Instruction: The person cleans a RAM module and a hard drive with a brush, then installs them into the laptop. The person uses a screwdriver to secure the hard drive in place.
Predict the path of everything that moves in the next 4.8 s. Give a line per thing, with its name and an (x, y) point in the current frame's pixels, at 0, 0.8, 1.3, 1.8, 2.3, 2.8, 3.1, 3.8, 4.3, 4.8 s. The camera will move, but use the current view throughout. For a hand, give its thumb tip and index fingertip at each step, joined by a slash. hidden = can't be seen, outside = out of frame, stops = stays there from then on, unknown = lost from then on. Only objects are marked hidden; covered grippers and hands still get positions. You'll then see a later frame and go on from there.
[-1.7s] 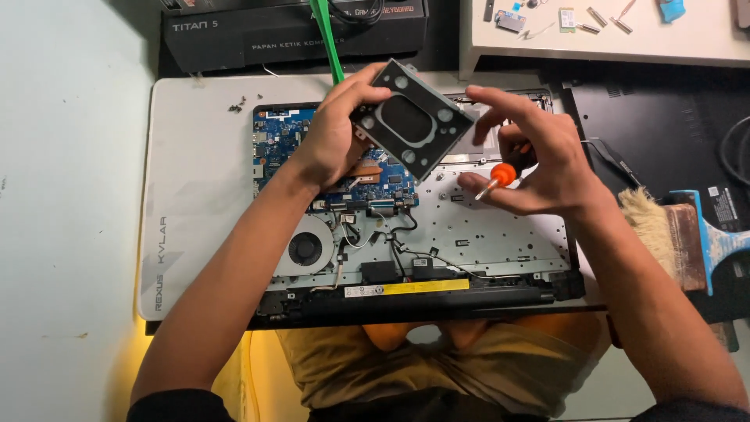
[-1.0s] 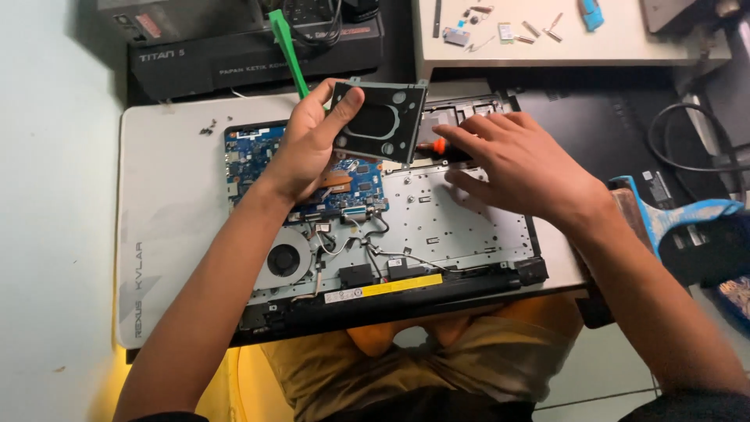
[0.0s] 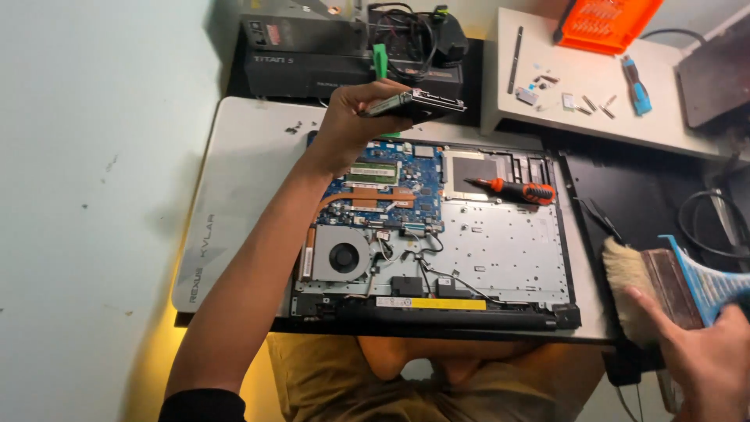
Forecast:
hard drive in metal caddy: (416, 105) (398, 92) (400, 107) (397, 109) (395, 112) (406, 106) (395, 111) (426, 92) (403, 89) (411, 91)
blue-handled paintbrush: (691, 287) (516, 76) (540, 93) (529, 103) (540, 100) (549, 93) (541, 100) (545, 65) (515, 85) (517, 93)
left hand: (410, 128)/(416, 95) (408, 111)/(409, 80) (412, 122)/(416, 96) (415, 130)/(419, 106) (413, 126)/(417, 98) (412, 126)/(417, 99) (415, 130)/(422, 104) (413, 80)/(429, 53) (411, 141)/(399, 66) (398, 90)/(423, 54)
right hand: (639, 287)/(695, 306) (494, 99)/(516, 65) (478, 109)/(502, 76) (465, 123)/(492, 82) (476, 122)/(496, 85) (490, 112)/(505, 80) (477, 123)/(493, 87) (503, 82)/(525, 55) (453, 104)/(479, 66) (451, 97)/(479, 67)

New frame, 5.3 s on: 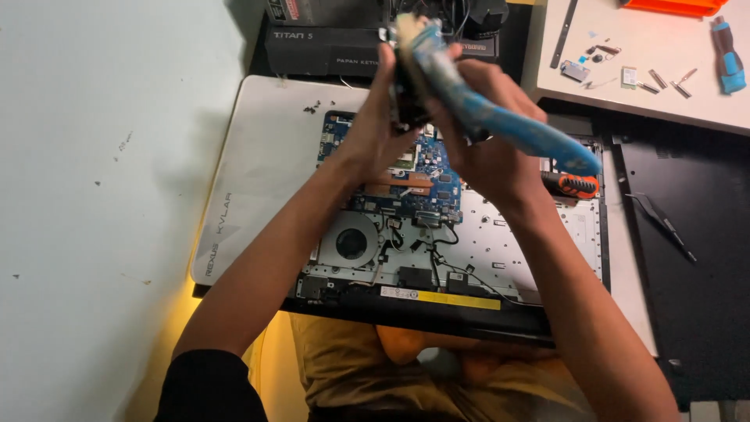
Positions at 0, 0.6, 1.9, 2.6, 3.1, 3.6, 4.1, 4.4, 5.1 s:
hard drive in metal caddy: (407, 91) (407, 76) (404, 114) (407, 111) (401, 100) (407, 112) (407, 112) (415, 102) (399, 101)
blue-handled paintbrush: (469, 103) (512, 78) (491, 119) (499, 102) (484, 115) (483, 121) (493, 130) (519, 105) (616, 68)
left hand: (373, 47)/(447, 41) (390, 53)/(403, 42) (398, 72)/(435, 47) (395, 78)/(439, 68) (383, 71)/(422, 43) (387, 71)/(411, 46) (386, 67)/(458, 58) (386, 72)/(405, 45) (345, 54)/(443, 45)
right hand: (431, 104)/(448, 74) (476, 85)/(490, 58) (444, 128)/(463, 89) (446, 117)/(463, 82) (434, 134)/(443, 93) (435, 131)/(449, 88) (443, 148)/(451, 105) (466, 117)/(483, 82) (590, 77)/(613, 44)

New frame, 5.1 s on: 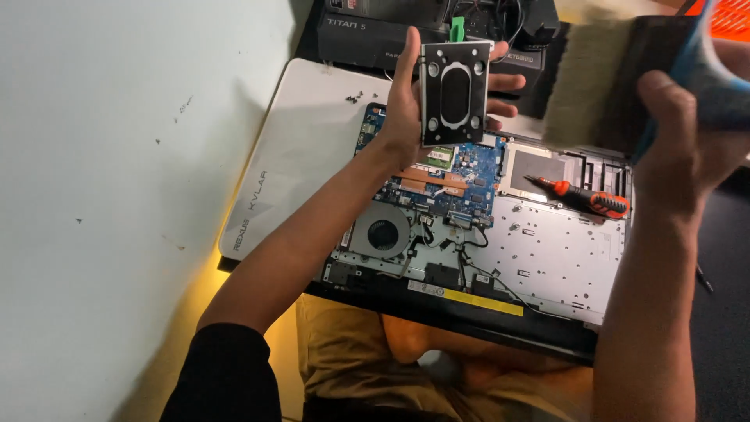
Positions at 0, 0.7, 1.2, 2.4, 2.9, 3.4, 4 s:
hard drive in metal caddy: (455, 93) (482, 120) (518, 152) (660, 137) (657, 157) (644, 167) (608, 169)
orange and black screwdriver: (579, 197) (579, 197) (579, 197) (579, 197) (581, 201) (554, 245) (548, 251)
blue-handled paintbrush: (686, 82) (742, 324) (728, 333) outside stops
left hand: (411, 38)/(507, 41) (479, 72)/(535, 75) (542, 130)/(563, 120) (568, 180)/(575, 153) (548, 202)/(566, 187) (528, 252)/(532, 232) (588, 235)/(589, 132)
right hand: (657, 89)/(684, 59) (739, 313)/outside (719, 322)/(736, 378) (675, 182)/(655, 133) (634, 200)/(684, 119) (620, 187)/(671, 149) (610, 165)/(628, 164)

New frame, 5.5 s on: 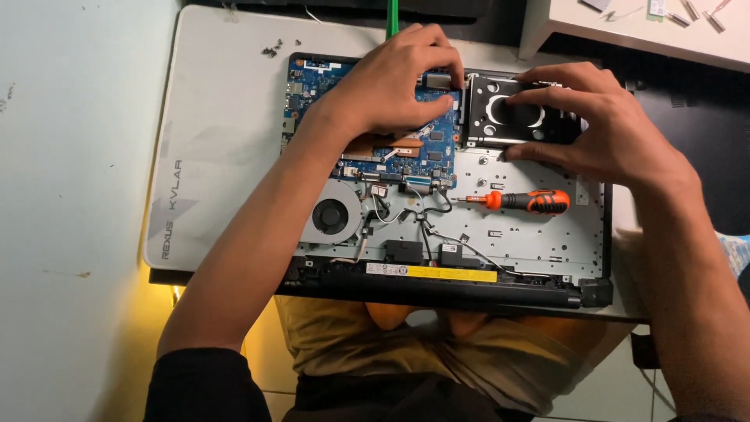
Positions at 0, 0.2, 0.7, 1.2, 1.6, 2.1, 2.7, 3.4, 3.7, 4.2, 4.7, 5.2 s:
hard drive in metal caddy: (519, 111) (515, 112) (511, 113) (505, 119) (505, 116) stops
orange and black screwdriver: (516, 200) (516, 200) (516, 200) (516, 200) (516, 200) (516, 200) (546, 124) (492, 56) (499, 55) (516, 57) (518, 61) (513, 69)
tiny black screw: hidden hidden hidden hidden hidden hidden hidden (431, 45) (431, 41) (440, 46) (440, 51) (443, 61)
left hand: (443, 98)/(450, 87) (441, 99)/(447, 86) (440, 94)/(468, 71) (445, 100)/(461, 93) (446, 102)/(462, 92) (439, 41)/(444, 46) (385, 34)/(400, 29) (395, 51)/(396, 46) (394, 43)/(395, 42) (439, 60)/(436, 53) (434, 56)/(439, 54) (439, 70)/(442, 64)
right hand: (519, 162)/(515, 105) (520, 160)/(516, 106) (514, 163)/(507, 113) (506, 163)/(500, 120) (505, 163)/(500, 119) (527, 196)/(554, 171) (561, 141)/(548, 116) (493, 71)/(495, 40) (508, 71)/(508, 41) (532, 74)/(524, 47) (530, 79)/(525, 45) (526, 94)/(520, 58)

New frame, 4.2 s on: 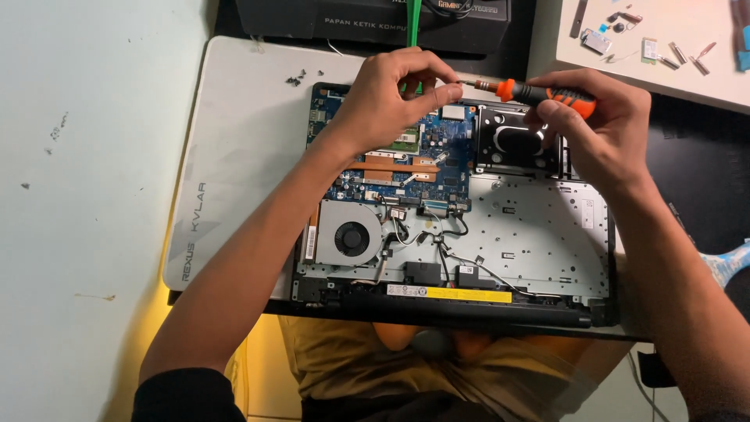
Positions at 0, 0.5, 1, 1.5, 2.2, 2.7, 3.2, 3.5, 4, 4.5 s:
orange and black screwdriver: (530, 94) (532, 98) (526, 104) (526, 109) (549, 144) (544, 147) stops
tiny black screw: (459, 82) (459, 86) (461, 95) (461, 103) (481, 164) (479, 166) stops
left hand: (460, 96)/(457, 89) (455, 91)/(460, 90) (458, 103)/(462, 98) (458, 111)/(461, 108) (456, 159)/(473, 161) (458, 167)/(466, 170) stops
right hand: (544, 108)/(536, 84) (542, 113)/(537, 82) (537, 126)/(532, 94) (531, 127)/(530, 99) (545, 144)/(559, 127) (537, 148)/(553, 133) stops

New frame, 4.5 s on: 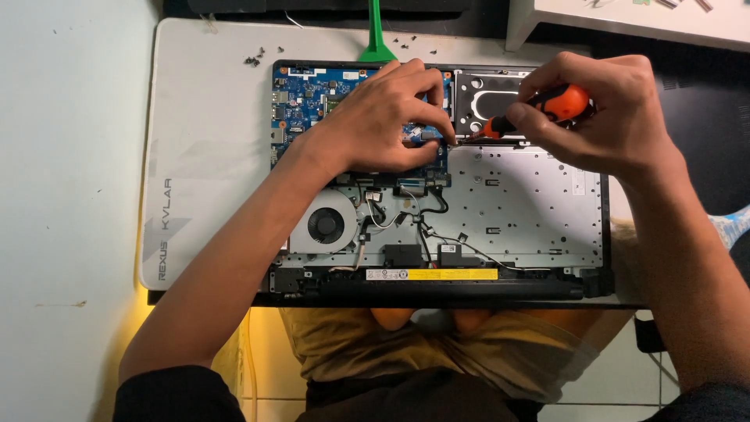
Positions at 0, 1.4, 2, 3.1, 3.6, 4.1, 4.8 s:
orange and black screwdriver: (524, 116) (521, 112) (524, 111) (522, 115) (500, 110) (484, 121) (466, 126)
left hand: (433, 144)/(442, 142) (444, 127)/(439, 123) (450, 139)/(448, 130) (446, 144)/(448, 138) (439, 142)/(446, 135) (457, 148)/(454, 125) (462, 158)/(456, 136)
right hand: (518, 115)/(534, 100) (524, 112)/(537, 98) (510, 118)/(527, 90) (511, 114)/(529, 95) (487, 114)/(509, 84) (447, 115)/(527, 114) (432, 115)/(508, 137)

